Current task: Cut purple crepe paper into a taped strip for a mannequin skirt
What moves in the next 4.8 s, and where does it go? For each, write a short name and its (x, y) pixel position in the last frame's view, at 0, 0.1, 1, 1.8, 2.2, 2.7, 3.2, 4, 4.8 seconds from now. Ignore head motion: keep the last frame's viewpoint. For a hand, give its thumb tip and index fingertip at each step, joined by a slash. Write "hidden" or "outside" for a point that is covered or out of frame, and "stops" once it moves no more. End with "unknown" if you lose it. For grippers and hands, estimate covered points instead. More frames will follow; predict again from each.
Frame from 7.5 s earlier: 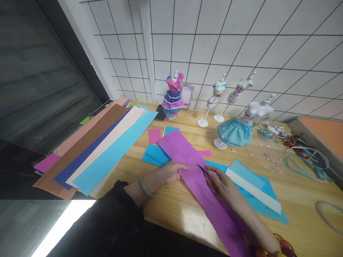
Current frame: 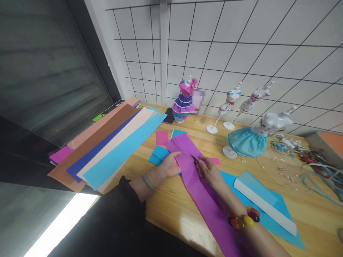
small black and yellow snips: hidden (200, 166) (204, 167) (194, 162) (194, 163) (209, 175) (239, 199) (261, 197) (210, 174)
purple crepe paper strip: (198, 198) (198, 198) (197, 195) (195, 193) (194, 193) (194, 190) (200, 199) (213, 204) (206, 197)
purple crepe paper strip: (215, 196) (216, 196) (215, 193) (210, 190) (210, 190) (209, 185) (218, 193) (235, 198) (228, 198)
left hand: (183, 153)/(189, 152) (182, 152)/(186, 150) (180, 146)/(183, 142) (180, 146)/(180, 144) (180, 146)/(181, 143) (178, 145)/(180, 142) (181, 147)/(182, 143) (194, 162)/(196, 156) (192, 159)/(193, 152)

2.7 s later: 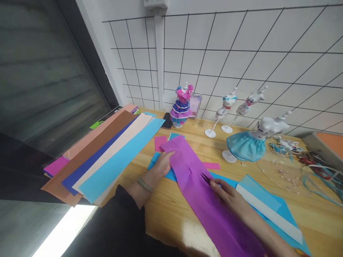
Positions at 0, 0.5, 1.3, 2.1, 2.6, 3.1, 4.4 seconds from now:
small black and yellow snips: (210, 181) (241, 205) (263, 204) (211, 181) (206, 175) (203, 172) (198, 166)
purple crepe paper strip: (195, 198) (201, 208) (215, 213) (208, 206) (205, 202) stops
purple crepe paper strip: (210, 192) (220, 201) (237, 206) (230, 207) (224, 201) (221, 199) (218, 198)
left hand: (177, 152)/(178, 148) (180, 153)/(181, 149) (194, 169)/(196, 162) (191, 166)/(192, 158) stops
right hand: (210, 184)/(209, 186) (236, 208)/(238, 199) (263, 211)/(257, 207) (209, 173)/(206, 185) (203, 166)/(203, 180) (201, 165)/(201, 177) (197, 161)/(198, 172)

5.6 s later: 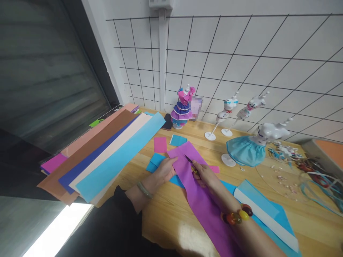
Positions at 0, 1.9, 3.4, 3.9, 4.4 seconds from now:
small black and yellow snips: (193, 166) hidden (320, 227) outside outside
purple crepe paper strip: (197, 202) (193, 197) (207, 218) (223, 223) (218, 210)
purple crepe paper strip: (212, 200) (206, 192) (257, 247) stops
left hand: (182, 157)/(181, 157) (181, 157)/(184, 155) (173, 149)/(178, 145) (201, 141)/(211, 142) (170, 124)/(178, 121)

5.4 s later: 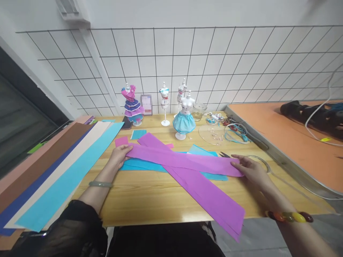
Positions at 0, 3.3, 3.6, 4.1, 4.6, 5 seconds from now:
purple crepe paper strip: (181, 160) (96, 157) (98, 159) stops
purple crepe paper strip: (193, 183) (225, 202) (206, 191) (176, 194) (167, 204) (164, 203)
left hand: (134, 147)/(132, 146) (107, 145)/(104, 141) (170, 184)/(179, 163) (148, 176)/(155, 172) (129, 172)/(130, 172) (138, 164)/(138, 164)
right hand: (231, 163)/(231, 156) (243, 203)/(243, 218) (221, 189)/(221, 200) (229, 208)/(225, 208) (224, 217)/(223, 211) (173, 200)/(170, 172)

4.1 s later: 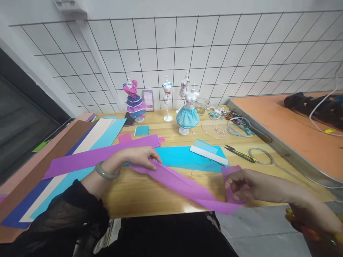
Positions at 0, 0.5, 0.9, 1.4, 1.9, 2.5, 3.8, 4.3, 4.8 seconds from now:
purple crepe paper strip: (183, 186) (174, 196) (174, 194) (164, 194) (175, 181) (186, 171) (194, 173) stops
white paper strip: (209, 155) (209, 155) (209, 155) (209, 155) (209, 155) (209, 155) (208, 148) (217, 140) (210, 136)
left hand: (155, 169)/(161, 166) (136, 166)/(136, 166) (146, 158)/(146, 158) (134, 151)/(141, 144) (126, 153)/(135, 143) (150, 167)/(153, 160) (182, 162)/(183, 160) (173, 151)/(171, 147) (173, 150)/(171, 150)
right hand: (236, 197)/(231, 197) (230, 206)/(229, 201) (181, 191)/(176, 165) (172, 214)/(165, 188) (211, 201)/(206, 192) (237, 170)/(232, 161) (220, 153)/(221, 156) (220, 147)/(217, 143) (215, 142)/(209, 137)

